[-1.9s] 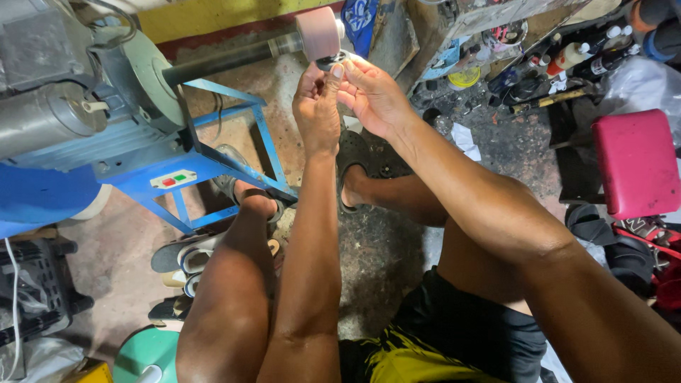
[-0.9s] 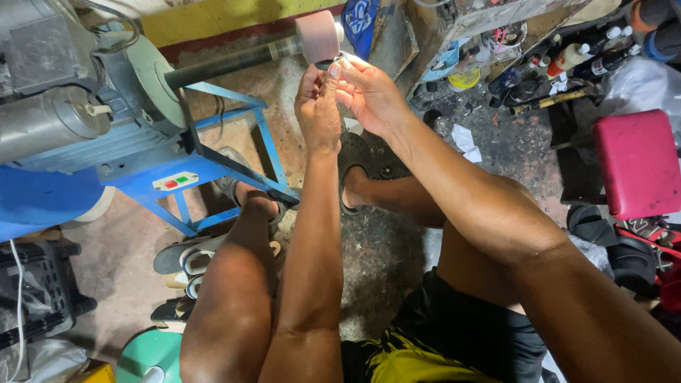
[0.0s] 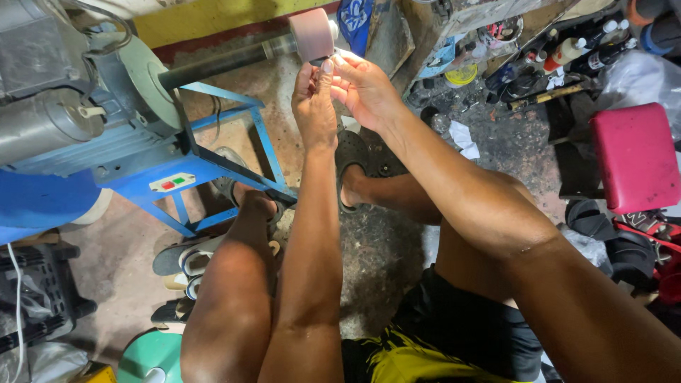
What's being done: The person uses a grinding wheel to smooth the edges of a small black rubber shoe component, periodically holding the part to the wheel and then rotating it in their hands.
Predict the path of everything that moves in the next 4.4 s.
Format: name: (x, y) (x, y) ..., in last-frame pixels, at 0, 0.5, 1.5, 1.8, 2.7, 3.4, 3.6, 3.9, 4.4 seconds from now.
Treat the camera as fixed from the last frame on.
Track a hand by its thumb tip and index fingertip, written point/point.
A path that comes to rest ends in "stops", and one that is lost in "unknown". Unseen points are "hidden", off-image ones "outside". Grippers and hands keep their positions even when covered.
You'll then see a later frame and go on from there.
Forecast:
small black rubber wheel: (321, 61) (326, 69) (337, 119) (339, 124) (331, 120) (330, 125) (334, 125) (356, 99) (342, 117)
left hand: (326, 67)/(329, 66) (329, 79)/(320, 60) (327, 132)/(323, 124) (325, 135)/(319, 135) (315, 115)/(289, 97) (301, 112)/(296, 102) (317, 115)/(313, 116) (286, 109)/(275, 103) (331, 125)/(323, 116)
right hand: (337, 58)/(323, 54) (339, 69)/(326, 64) (356, 107)/(333, 110) (358, 102)/(335, 118) (344, 147)/(333, 76) (354, 141)/(327, 94) (354, 127)/(326, 106) (387, 80)/(338, 93) (367, 98)/(339, 101)

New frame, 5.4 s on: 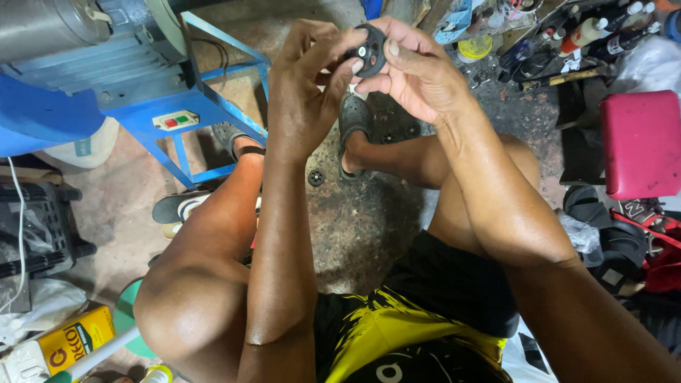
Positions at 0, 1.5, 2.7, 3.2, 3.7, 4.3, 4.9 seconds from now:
small black rubber wheel: (366, 51) (374, 53) (376, 64) (375, 70) (374, 85) (376, 65) (347, 86)
left hand: (358, 61)/(359, 29) (354, 62)/(347, 57) (357, 65)/(353, 37) (353, 79)/(354, 57) (328, 57)/(322, 50) (367, 69)/(366, 52) (305, 53)/(310, 48)
right hand: (391, 46)/(366, 37) (392, 34)/(357, 39) (389, 35)/(362, 57) (381, 46)/(361, 59) (373, 75)/(352, 71) (382, 38)/(364, 64) (350, 73)/(340, 73)

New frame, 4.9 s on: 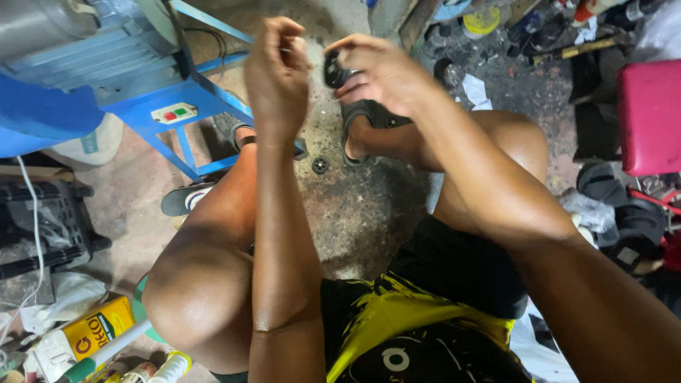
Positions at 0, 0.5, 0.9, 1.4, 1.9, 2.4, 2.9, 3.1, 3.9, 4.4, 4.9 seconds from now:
small black rubber wheel: (337, 69) (333, 183) (329, 183) (329, 183) (329, 183) (329, 183) (329, 183) (329, 183) (329, 183) hidden hidden
small black rubber wheel: hidden hidden hidden hidden (414, 147) (408, 150) (419, 93) (412, 53) (341, 12) outside outside
left hand: (293, 37)/(298, 31) (293, 51)/(299, 48) (273, 35)/(290, 41) (360, 38)/(365, 50) (334, 89)/(333, 89) (341, 89)/(341, 92) (365, 68)/(363, 50) (401, 87)/(391, 30) (335, 22)/(339, 4) (339, 7)/outside (337, 5)/outside
right hand: (343, 57)/(332, 57) (336, 180)/(338, 175) (334, 161)/(338, 160) (425, 69)/(423, 52) (424, 163)/(422, 157) (405, 155)/(415, 142) (430, 97)/(426, 85) (429, 52)/(422, 41) (352, 19)/(342, 6) (354, 1)/outside outside

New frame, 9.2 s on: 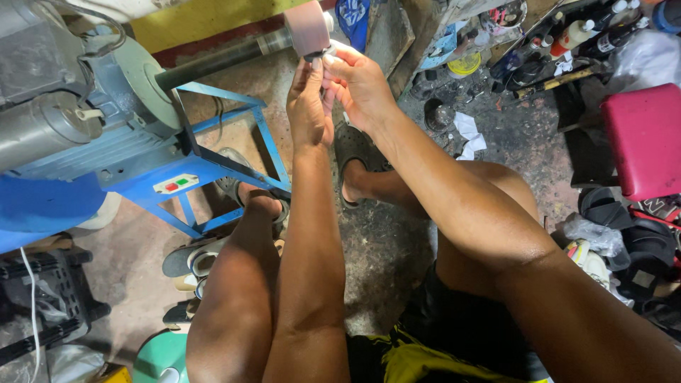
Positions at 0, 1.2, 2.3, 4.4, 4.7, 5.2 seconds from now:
small black rubber wheel: (316, 54) (338, 89) (320, 55) hidden hidden hidden
left hand: (315, 65)/(313, 51) (327, 84)/(330, 80) (333, 66)/(325, 52) (324, 143)/(321, 148) (327, 148)/(323, 147) (324, 158)/(323, 158)
right hand: (328, 59)/(320, 47) (351, 72)/(336, 73) (343, 52)/(331, 46) (376, 224)/(375, 224) (369, 215)/(369, 214) (376, 177)/(384, 163)

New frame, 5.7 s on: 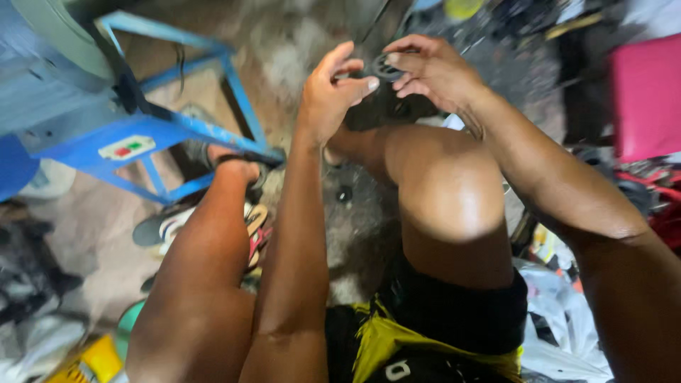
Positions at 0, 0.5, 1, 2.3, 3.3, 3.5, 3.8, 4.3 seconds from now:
small black rubber wheel: (387, 67) (307, 50) (288, 5) outside outside outside outside outside
left hand: (371, 83)/(349, 48) (334, 51)/(307, 22) (301, 27)/(296, 4) (296, 4)/outside (297, 11)/outside (296, 8)/outside (297, 8)/outside (297, 8)/outside
right hand: (395, 59)/(391, 55) (337, 24)/(329, 26) (316, 15)/(303, 0) outside (312, 4)/outside (311, 2)/outside (309, 4)/outside (311, 1)/outside

